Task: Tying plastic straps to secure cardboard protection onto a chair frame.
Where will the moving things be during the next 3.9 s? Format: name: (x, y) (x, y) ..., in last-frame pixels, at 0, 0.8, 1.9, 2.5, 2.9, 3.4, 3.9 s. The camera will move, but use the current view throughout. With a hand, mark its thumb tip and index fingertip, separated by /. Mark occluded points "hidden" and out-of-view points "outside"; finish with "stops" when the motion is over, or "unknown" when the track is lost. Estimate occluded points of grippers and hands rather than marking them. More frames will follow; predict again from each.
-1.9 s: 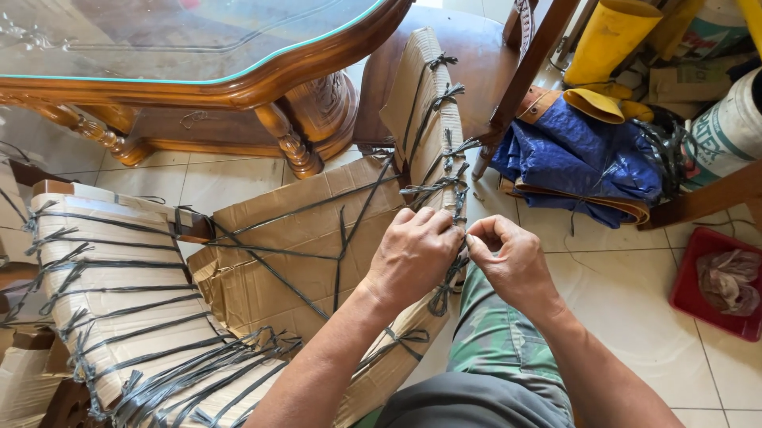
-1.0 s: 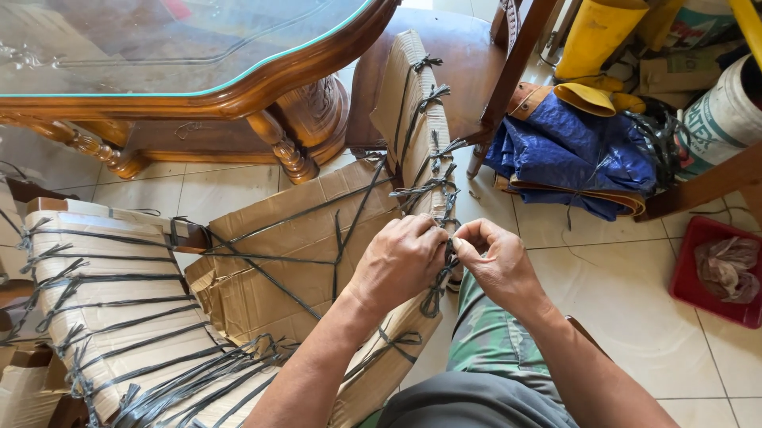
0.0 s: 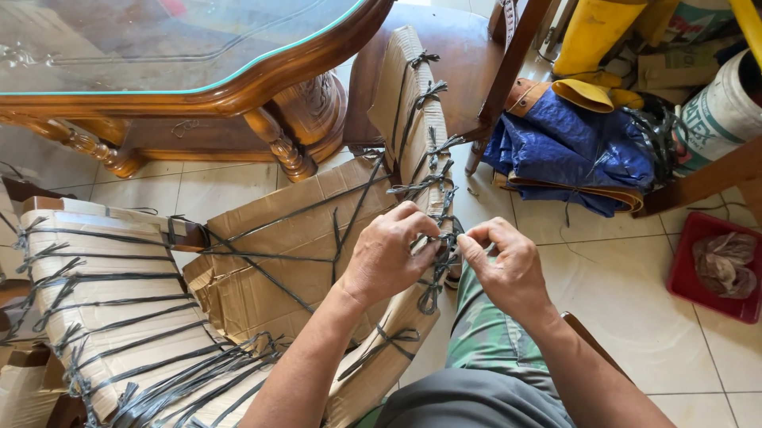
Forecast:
left hand: (438, 245)/(436, 234) (442, 241)/(437, 236) (444, 243)/(442, 233) (443, 237)/(439, 232) (441, 241)/(439, 235) (438, 247)/(435, 242) (436, 227)/(428, 222)
right hand: (467, 237)/(470, 236) (455, 238)/(460, 230) (461, 237)/(455, 223) (451, 239)/(450, 227) (458, 233)/(455, 224) (455, 234)/(452, 226) (471, 216)/(464, 221)

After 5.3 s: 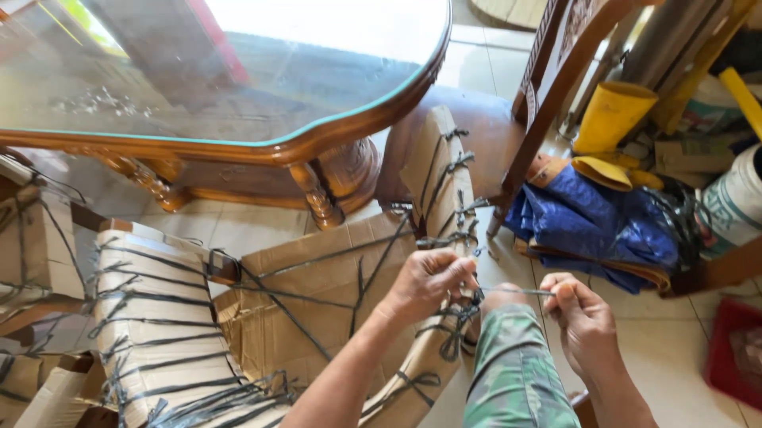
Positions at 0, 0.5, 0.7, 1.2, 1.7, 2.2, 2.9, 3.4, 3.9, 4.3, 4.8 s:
black plastic strap: (491, 291) (492, 283) (484, 286) (479, 282) (472, 279) (476, 278) (473, 289) stops
left hand: (469, 262)/(473, 277) (483, 291)/(487, 286) (477, 290)/(483, 280) (485, 297)/(479, 295) (477, 283)/(475, 275) (474, 289)/(458, 268) (465, 294)/(464, 275) (470, 292)/(466, 277) (482, 308)/(462, 291) (467, 304)/(462, 297) (469, 303)/(462, 298)
right hand: (562, 287)/(548, 296) (523, 275)/(513, 288) (538, 271)/(523, 285) (498, 281)/(484, 272) (486, 290)/(481, 287) (485, 286)/(484, 277) (480, 288)/(482, 282) (480, 287)/(481, 285) stops

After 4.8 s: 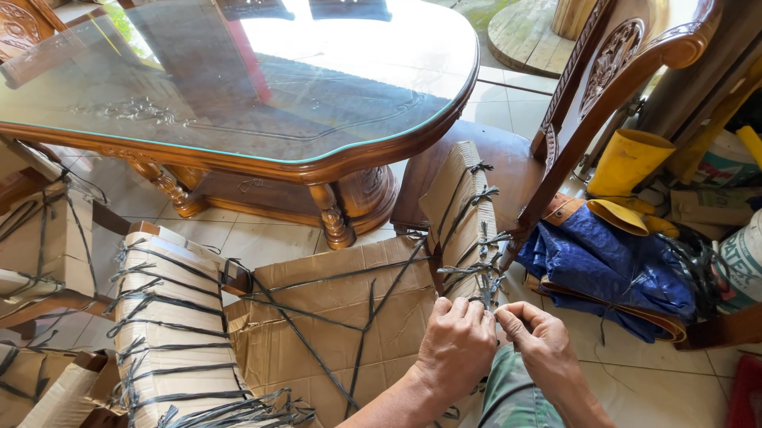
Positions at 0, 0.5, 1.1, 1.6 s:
left hand: (487, 331)/(480, 325) (485, 340)/(480, 325) (470, 324)/(461, 313) (457, 307)/(448, 307)
right hand: (501, 315)/(494, 317) (500, 316)/(497, 320) (512, 313)/(509, 323) (519, 264)/(516, 261)

